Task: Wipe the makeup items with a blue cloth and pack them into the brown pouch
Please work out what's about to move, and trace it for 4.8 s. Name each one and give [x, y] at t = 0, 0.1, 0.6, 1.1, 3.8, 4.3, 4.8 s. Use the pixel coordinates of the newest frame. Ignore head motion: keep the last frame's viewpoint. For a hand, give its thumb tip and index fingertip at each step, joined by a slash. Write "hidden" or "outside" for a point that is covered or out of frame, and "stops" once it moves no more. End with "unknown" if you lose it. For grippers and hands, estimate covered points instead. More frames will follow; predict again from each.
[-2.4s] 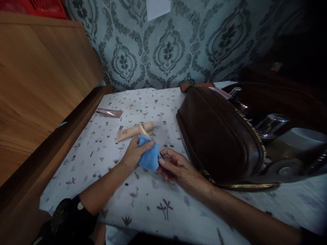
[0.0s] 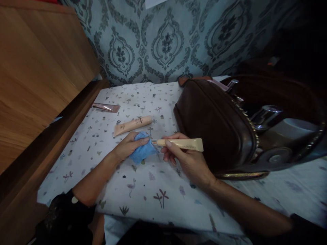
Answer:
blue cloth: [142, 150] [142, 150] [144, 151] [138, 144] [304, 216] [272, 183] [242, 153]
slim cream tube with metallic cap: [180, 144] [180, 143] [180, 143] [158, 143] hidden hidden outside
left hand: [151, 137]/[151, 138] [153, 139]/[152, 140] [154, 141]/[153, 139] [146, 130]/[142, 131] [283, 199]/[274, 171] unknown
right hand: [163, 139]/[165, 141] [164, 138]/[167, 142] [165, 140]/[166, 142] [162, 146]/[157, 145] unknown

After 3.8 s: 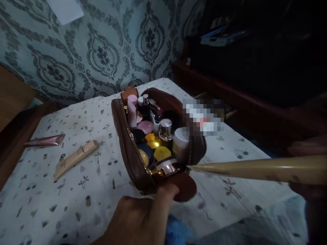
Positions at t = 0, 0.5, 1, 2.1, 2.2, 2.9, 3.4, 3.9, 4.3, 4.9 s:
blue cloth: [178, 233] [148, 216] [116, 198] [118, 196] [118, 196] [120, 200] [119, 203] [116, 196] [104, 173] [51, 148]
slim cream tube with metallic cap: hidden hidden [173, 101] [148, 78] [146, 77] hidden hidden hidden hidden hidden
shiny rose-gold tube: [45, 141] [45, 141] [45, 141] [45, 141] [45, 141] [45, 141] [45, 141] [45, 141] [45, 141] [56, 140]

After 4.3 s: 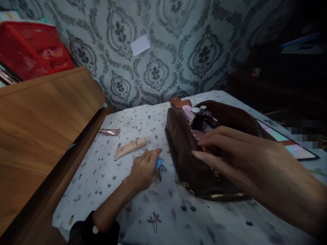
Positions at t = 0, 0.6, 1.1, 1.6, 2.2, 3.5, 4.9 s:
blue cloth: [159, 164] [112, 137] [106, 147] [130, 169] [137, 165] [118, 155] hidden
shiny rose-gold tube: [109, 132] [114, 133] [112, 137] [134, 154] [147, 163] [137, 167] [140, 168]
left hand: [157, 161]/[160, 150] [115, 136]/[114, 131] [112, 143]/[109, 139] [135, 155]/[134, 149] [137, 154]/[137, 149] [121, 148]/[123, 148] [130, 151]/[131, 154]
right hand: [197, 151]/[196, 154] [150, 190]/[144, 192] [141, 173]/[140, 171] [140, 166]/[141, 158] [152, 153]/[145, 150] [140, 168]/[139, 164] [143, 175]/[142, 164]

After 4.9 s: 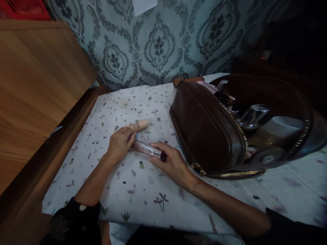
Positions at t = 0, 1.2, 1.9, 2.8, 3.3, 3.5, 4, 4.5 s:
blue cloth: hidden [119, 153] [129, 161] [127, 159] [131, 152] [133, 138] [151, 147] [146, 144]
shiny rose-gold tube: [146, 150] [140, 153] [156, 163] [151, 165] [150, 160] [150, 159] [160, 155] [162, 164]
left hand: [133, 132]/[133, 135] [134, 151]/[133, 150] [138, 141]/[146, 131] [138, 138]/[141, 140] [129, 125]/[137, 131] [125, 127]/[129, 129] [150, 149]/[155, 146] [144, 142]/[146, 138]
right hand: [149, 157]/[148, 146] [149, 154]/[149, 144] [149, 147]/[147, 159] [145, 154]/[143, 157] [147, 152]/[144, 154] [147, 149]/[145, 150] [158, 139]/[157, 140] [153, 144]/[152, 149]

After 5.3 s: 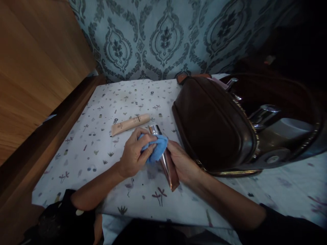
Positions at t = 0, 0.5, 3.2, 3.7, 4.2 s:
blue cloth: [156, 148] [150, 146] [220, 112] [253, 104] [235, 98]
shiny rose-gold tube: [166, 160] [168, 167] hidden outside hidden
left hand: [155, 144]/[159, 141] [150, 137]/[150, 134] [251, 99]/[225, 110] [251, 97]/[245, 108] [246, 100]/[243, 100]

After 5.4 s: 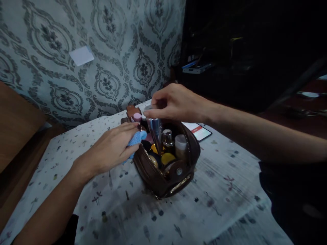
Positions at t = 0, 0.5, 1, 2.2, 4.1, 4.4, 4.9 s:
blue cloth: [136, 140] [137, 149] [137, 158] [135, 161] [133, 148] [85, 155] [79, 186]
right hand: [142, 115]/[156, 115] [138, 117]/[149, 118] [140, 116]/[143, 116] [152, 142]/[147, 137] [144, 136]/[144, 132] [143, 121]/[150, 128] [106, 212]/[104, 206]

